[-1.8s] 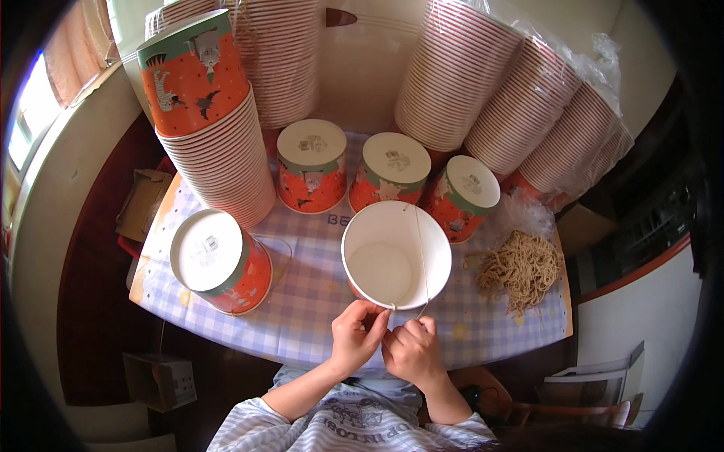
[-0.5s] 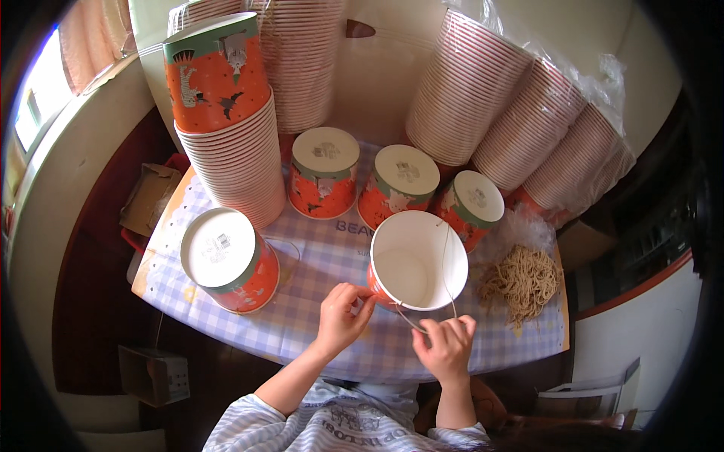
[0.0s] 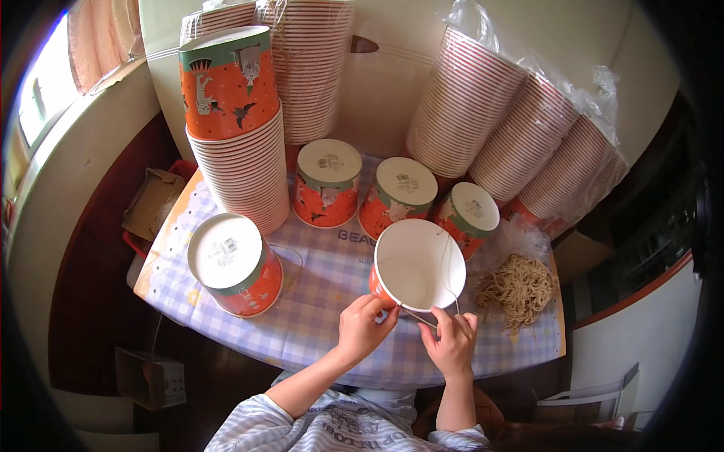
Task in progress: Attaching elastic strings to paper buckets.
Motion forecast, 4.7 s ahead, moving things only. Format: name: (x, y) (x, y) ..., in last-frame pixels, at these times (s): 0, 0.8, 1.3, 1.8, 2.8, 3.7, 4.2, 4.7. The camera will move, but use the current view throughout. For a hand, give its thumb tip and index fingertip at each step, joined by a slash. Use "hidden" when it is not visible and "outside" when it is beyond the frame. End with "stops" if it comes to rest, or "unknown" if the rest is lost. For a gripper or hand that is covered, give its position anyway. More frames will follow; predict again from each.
orange paper bucket with string handle: (417, 267) (420, 267) (389, 343) (248, 277) (245, 251) (245, 253) (238, 259) (239, 260)
beige elastic string: (455, 303) (456, 298) (418, 320) hidden hidden hidden hidden hidden
left hand: (395, 310)/(391, 306) (380, 300)/(375, 295) (337, 316)/(343, 292) (193, 261)/(204, 260) (211, 269)/(215, 262) (212, 275)/(215, 263) (220, 305)/(214, 291) (232, 314)/(198, 276)
right hand: (423, 324)/(434, 308) (425, 318)/(434, 304) (440, 327)/(441, 322) (332, 256)/(327, 238) (268, 289)/(281, 228) (268, 290)/(284, 240) (276, 285)/(274, 234) (274, 300)/(273, 237)

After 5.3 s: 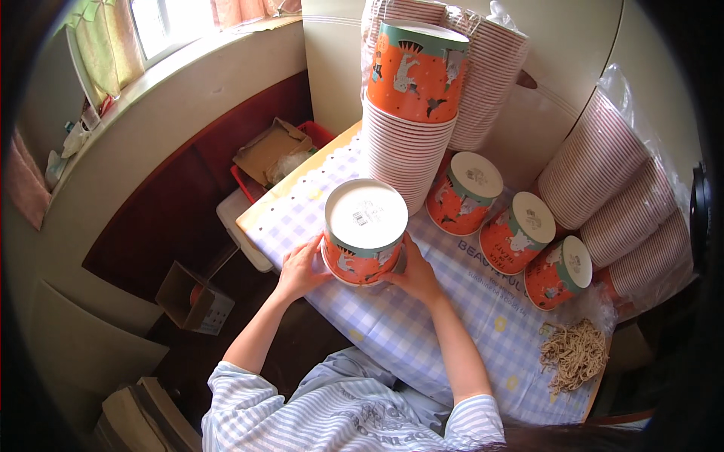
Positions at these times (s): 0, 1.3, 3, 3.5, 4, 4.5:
orange paper bucket: (466, 192) (464, 190) (488, 295) (484, 296) (469, 282) (494, 275)
left hand: (330, 277)/(318, 232) (468, 211)/(474, 187) (466, 258)/(467, 251) (460, 254)/(461, 247) (457, 264)/(465, 258) (472, 295)/(478, 281)
right hand: (379, 278)/(404, 228) (463, 289)/(464, 283) (538, 319)/(532, 278) (513, 319)/(525, 280) (463, 325)/(493, 290) (482, 310)/(495, 299)

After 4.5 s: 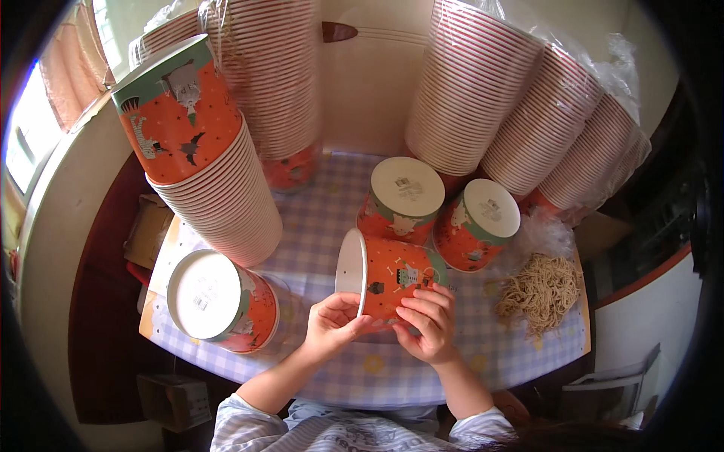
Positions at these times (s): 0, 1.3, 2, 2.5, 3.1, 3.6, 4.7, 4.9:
orange paper bucket: (388, 279) (396, 294) (399, 286) (405, 273) (388, 266) (378, 260) stops
beige elastic string: hidden hidden hidden hidden hidden (502, 273) (423, 278) (410, 286)
left hand: (366, 321)/(367, 300) (400, 354)/(414, 338) (396, 346)/(403, 340) (387, 330)/(393, 322) (386, 325)/(392, 318) (407, 289)/(417, 274) (398, 293)/(398, 284) (400, 293)/(398, 285)
right hand: (392, 325)/(396, 312) (457, 269)/(452, 253) (449, 264)/(442, 259) (460, 265)/(458, 257) (487, 284)/(488, 281) (497, 245)/(499, 242) (429, 288)/(432, 270) (404, 300)/(404, 280)

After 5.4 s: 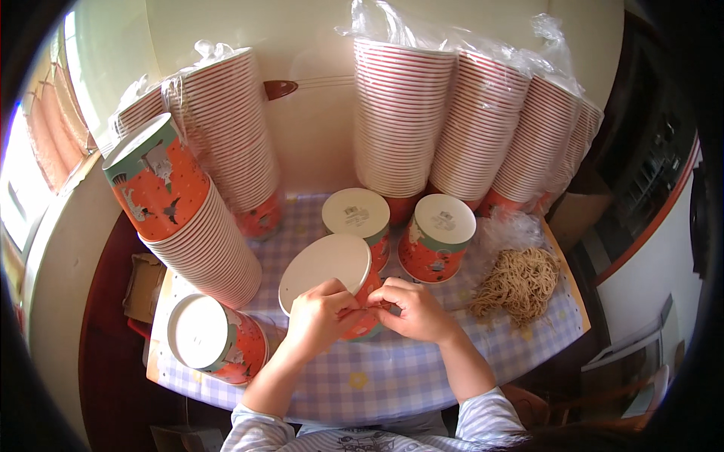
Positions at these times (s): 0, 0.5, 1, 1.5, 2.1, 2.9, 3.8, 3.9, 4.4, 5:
orange paper bucket: (330, 285) (331, 286) (335, 289) (337, 289) (337, 288) (324, 306) stops
beige elastic string: (363, 308) (363, 313) (389, 271) (387, 272) (384, 277) (373, 315) (379, 311) (379, 312) (373, 316) (370, 321)
left hand: (363, 314)/(354, 309) (364, 319)/(349, 316) (363, 326)/(345, 320) (361, 326)/(345, 321) (361, 332)/(349, 324) (361, 320)/(357, 316) (368, 324)/(367, 321) (369, 326)/(370, 324) (363, 316)/(365, 309) (366, 326)/(355, 326)
right hand: (374, 312)/(372, 302) (368, 313)/(369, 302) (388, 272)/(390, 270) (385, 271)/(387, 269) (385, 276)/(385, 271) (379, 314)/(374, 305) (383, 324)/(376, 313) (383, 325)/(376, 315) (382, 327)/(372, 316) (381, 327)/(372, 319)

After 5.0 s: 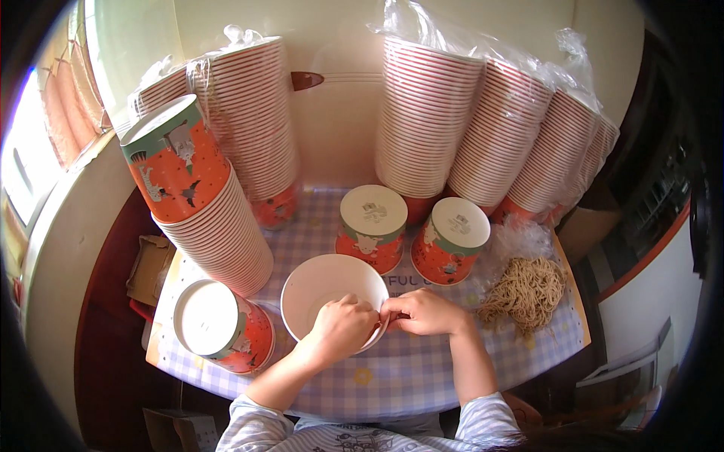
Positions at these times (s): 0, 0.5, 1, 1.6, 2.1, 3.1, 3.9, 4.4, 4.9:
beige elastic string: (381, 318) (384, 319) (387, 312) (388, 305) (394, 301) (396, 299) (392, 303) (379, 308) (383, 300)
left hand: (376, 323)/(365, 322) (381, 325)/(370, 327) (379, 322)/(376, 319) (376, 308)/(386, 309) (378, 305)/(380, 300) (393, 315)/(393, 315) (378, 302)/(373, 301) (376, 307)/(367, 299) (378, 300)/(365, 292)
right hand: (391, 325)/(383, 316) (391, 329)/(386, 317) (398, 326)/(388, 306) (393, 321)/(387, 303) (406, 319)/(402, 300) (409, 297)/(398, 294) (404, 322)/(409, 318) (381, 319)/(386, 309) (384, 308)/(389, 302)

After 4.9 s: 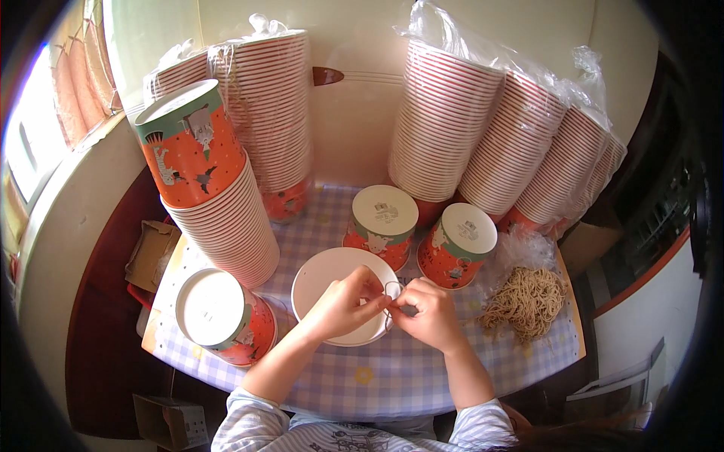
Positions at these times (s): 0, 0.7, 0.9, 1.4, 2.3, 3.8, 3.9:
beige elastic string: (391, 299) (397, 291) (396, 291) (397, 291) (397, 297) (406, 301) (406, 301)
left hand: (387, 299)/(374, 291) (385, 309)/(383, 307) (383, 304)/(383, 301) (388, 307)/(389, 301) (386, 310)/(389, 285) stops
right hand: (392, 307)/(397, 302) (395, 301)/(398, 300) (397, 302)/(396, 297) (399, 303)/(396, 297) (399, 307)/(397, 301) (412, 306)/(414, 291) (410, 307)/(413, 292)

